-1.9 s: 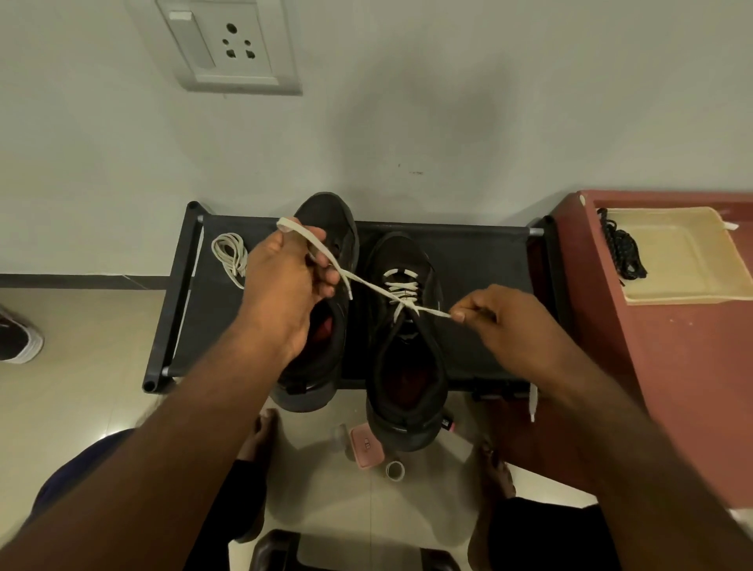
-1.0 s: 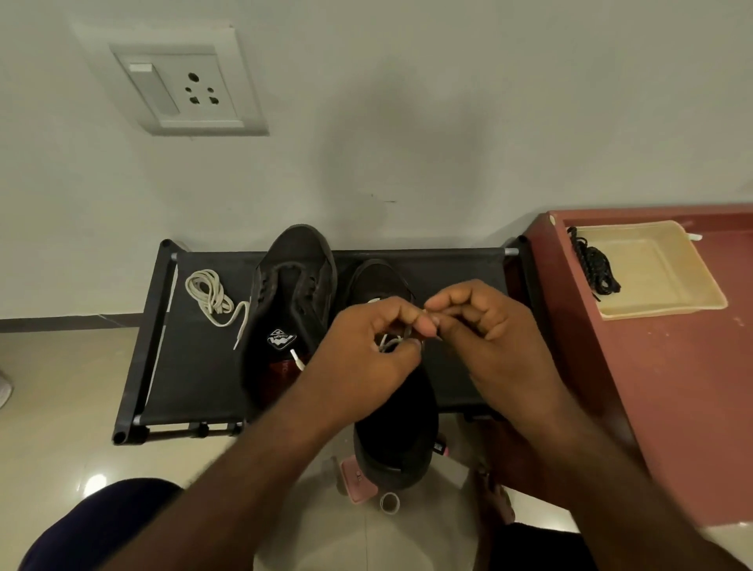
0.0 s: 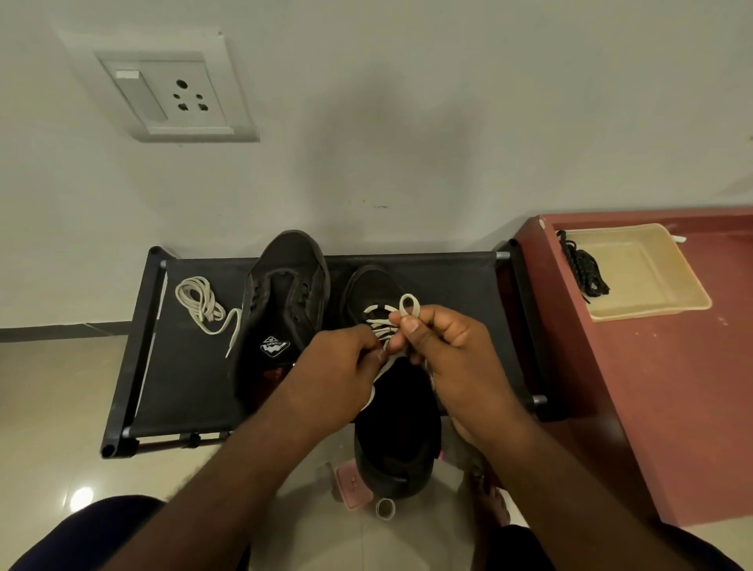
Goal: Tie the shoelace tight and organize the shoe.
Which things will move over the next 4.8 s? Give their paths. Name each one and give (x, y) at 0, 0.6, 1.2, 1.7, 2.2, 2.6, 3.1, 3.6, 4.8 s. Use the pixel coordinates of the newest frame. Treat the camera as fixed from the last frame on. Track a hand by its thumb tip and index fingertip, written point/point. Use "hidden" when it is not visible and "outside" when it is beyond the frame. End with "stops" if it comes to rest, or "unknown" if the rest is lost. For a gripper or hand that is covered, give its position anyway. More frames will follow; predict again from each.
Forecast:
black sneaker: (394, 383) (394, 383) (394, 383) (394, 383) (394, 383) (394, 383) (394, 383) (394, 383) (461, 318)
black sneaker: (280, 320) (280, 320) (280, 320) (280, 320) (280, 320) (280, 320) (280, 320) (280, 320) (263, 358)
white shoelace: (393, 323) (390, 326) (394, 321) (395, 341) (390, 347) (390, 349) (387, 333) (389, 354) (478, 304)
left hand: (384, 348)/(385, 359) (381, 356)/(381, 361) (375, 326)/(388, 333) (407, 355)/(417, 353) (392, 352)/(403, 338) (389, 349)/(394, 319) (397, 352)/(378, 380) (350, 381)/(335, 391) (248, 385)/(245, 361)
right hand: (406, 320)/(388, 322) (409, 319)/(388, 327) (409, 320)/(390, 327) (396, 363)/(371, 354) (405, 343)/(398, 350) (393, 351)/(390, 369) (392, 348)/(391, 360) (426, 336)/(428, 341) (407, 362)/(420, 316)

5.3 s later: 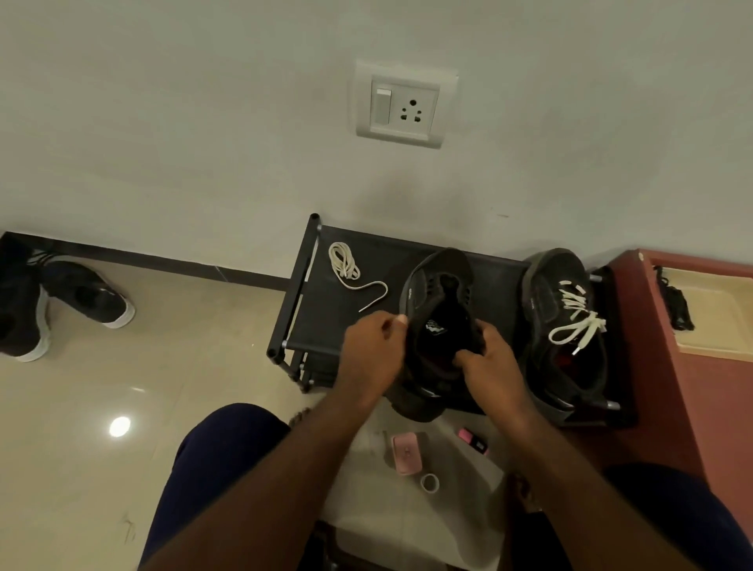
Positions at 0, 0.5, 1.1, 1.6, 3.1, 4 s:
black sneaker: (433, 332) (431, 330) (442, 369) stops
white shoelace: (348, 267) (348, 268) (445, 342) (515, 396) (501, 403) (514, 336)
left hand: (400, 319)/(401, 326) (369, 306)/(363, 305) (390, 165)/(397, 193) (569, 338)/(568, 369) (570, 352)/(502, 372) (578, 236)/(561, 262)
right hand: (457, 358)/(463, 321) (451, 353)/(463, 314) (489, 329)/(486, 356) (565, 308)/(564, 342) (550, 353)/(533, 360) (589, 241)/(563, 238)

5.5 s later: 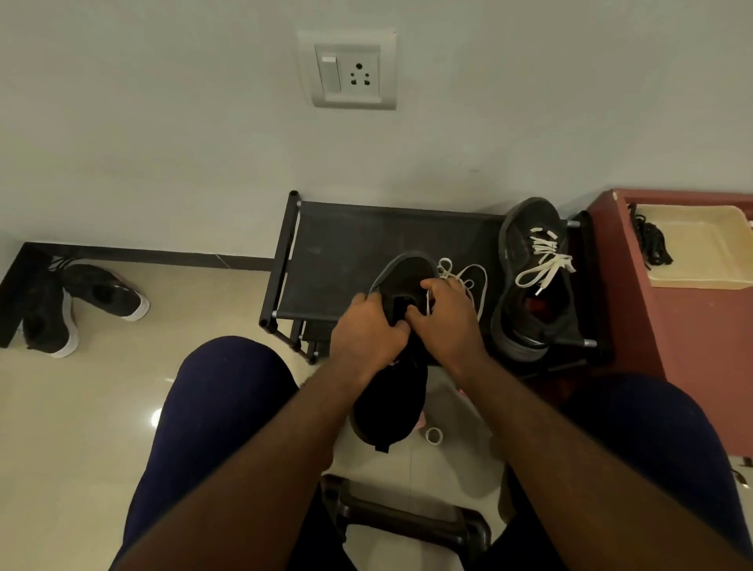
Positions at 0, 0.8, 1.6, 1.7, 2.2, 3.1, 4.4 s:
white shoelace: (459, 283) (466, 274) (471, 274) (470, 273) (468, 272) (463, 277) (444, 288)
left hand: (400, 319)/(384, 308) (404, 289)/(386, 284) (405, 286)/(389, 285) (405, 287)/(390, 285) (403, 288)/(388, 284) (402, 298)/(390, 303) (393, 268)/(384, 284)
right hand: (411, 307)/(424, 282) (425, 281)/(418, 283) (421, 283)/(423, 275) (420, 284)/(422, 277) (422, 289)/(415, 284) (413, 287)/(411, 287) (395, 367)/(402, 325)

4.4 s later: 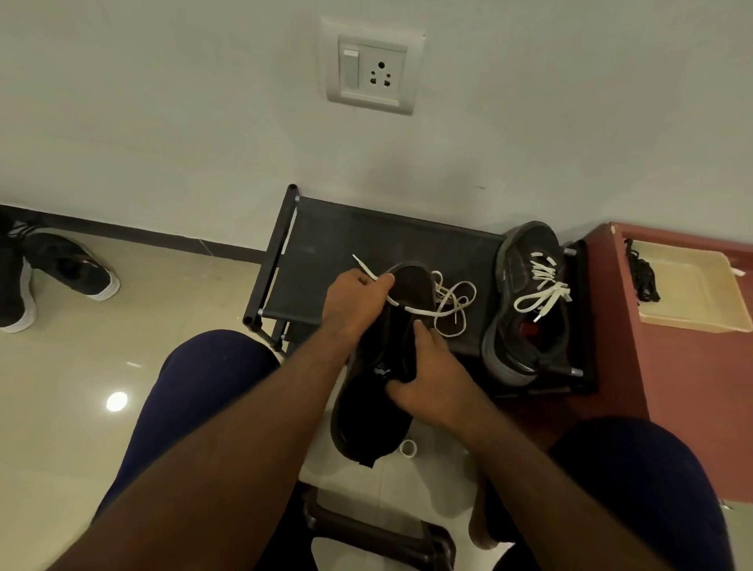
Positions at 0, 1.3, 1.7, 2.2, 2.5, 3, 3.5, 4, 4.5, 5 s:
black sneaker: (381, 363) (393, 310) (397, 326) stops
white shoelace: (441, 304) (374, 89) (424, 266) (416, 266) (462, 283) (472, 259) (450, 228) (472, 249) (476, 228) (539, 214)
left hand: (391, 277)/(380, 293) outside (403, 231)/(413, 236) (406, 284)/(399, 272) (450, 250)/(444, 242) (449, 200)/(448, 211) (451, 209)/(434, 222) (441, 211)/(445, 216) (432, 262)/(421, 267) (589, 173)/(577, 183)
right hand: (386, 383)/(396, 339) (410, 290)/(411, 283) (419, 281)/(418, 289) (443, 294)/(442, 301) (462, 234)/(469, 246) (490, 204)/(483, 202) (496, 236)/(490, 249) (439, 260)/(430, 268) (555, 164)/(541, 155) (672, 94)/(650, 84)

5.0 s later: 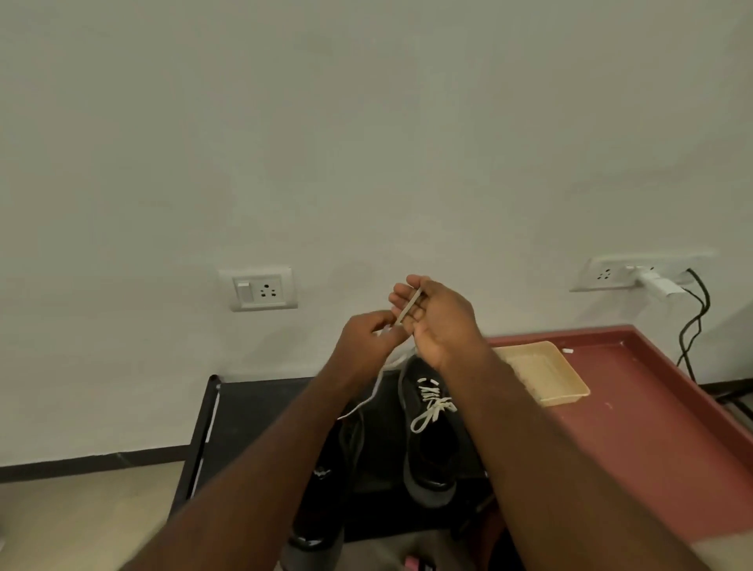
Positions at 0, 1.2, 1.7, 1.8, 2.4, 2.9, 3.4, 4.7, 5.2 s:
white shoelace: (382, 363) (366, 352) (343, 422) (342, 416) (335, 416) (328, 411) (333, 314) (334, 302) (312, 440)
left hand: (401, 331)/(402, 336) (305, 394)/(291, 396) (297, 420)/(305, 424) (313, 420)/(316, 426) (277, 382)/(278, 392) (275, 227)/(279, 208) (309, 54)/(319, 60) (319, 30)/(329, 62) (253, 305)/(252, 301)
right hand: (422, 285)/(408, 283) (508, 225)/(489, 224) (365, 384)/(365, 396) (353, 412)/(353, 426) (345, 431)/(346, 443) (398, 220)/(384, 222) (364, 64)/(343, 60) (348, 63)/(324, 79) (382, 318)/(372, 313)

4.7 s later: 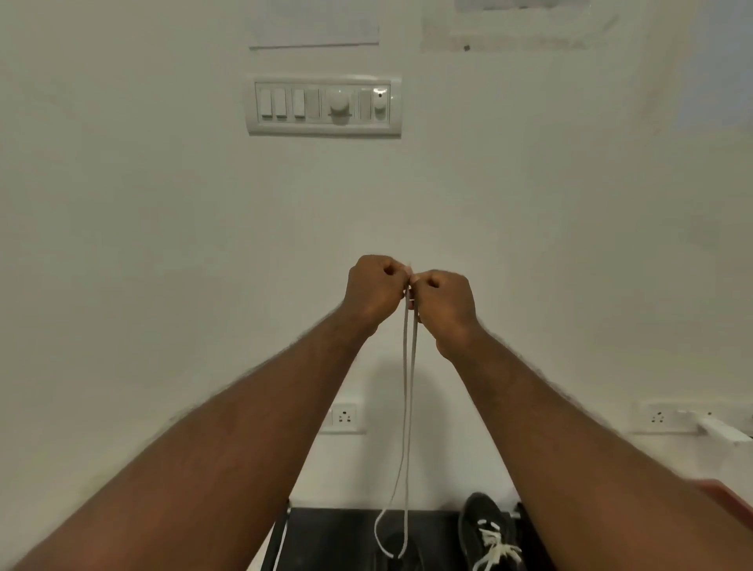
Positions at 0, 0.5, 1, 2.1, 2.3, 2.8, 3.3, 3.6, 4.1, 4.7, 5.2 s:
white shoelace: (407, 424) (381, 560) (387, 558) (397, 422) (401, 382) (412, 387) (397, 379) (399, 402) (395, 550) (392, 554) (392, 556)
left hand: (403, 271)/(408, 284) (342, 427)/(340, 424) (355, 540)/(364, 540) (394, 299)/(401, 305) (406, 249)/(411, 254) (408, 253)/(412, 257) (402, 228)/(403, 231) (412, 248)/(412, 253) (347, 358)/(352, 362) (376, 554)/(378, 557) (381, 553)/(378, 558)
right hand: (418, 284)/(405, 292) (440, 445)/(432, 440) (403, 557)/(404, 551) (428, 298)/(421, 294) (418, 255)/(412, 254) (416, 263)/(410, 273) (424, 270)/(414, 257) (411, 266)/(405, 274) (456, 391)/(452, 392) outside (409, 557)/(407, 556)

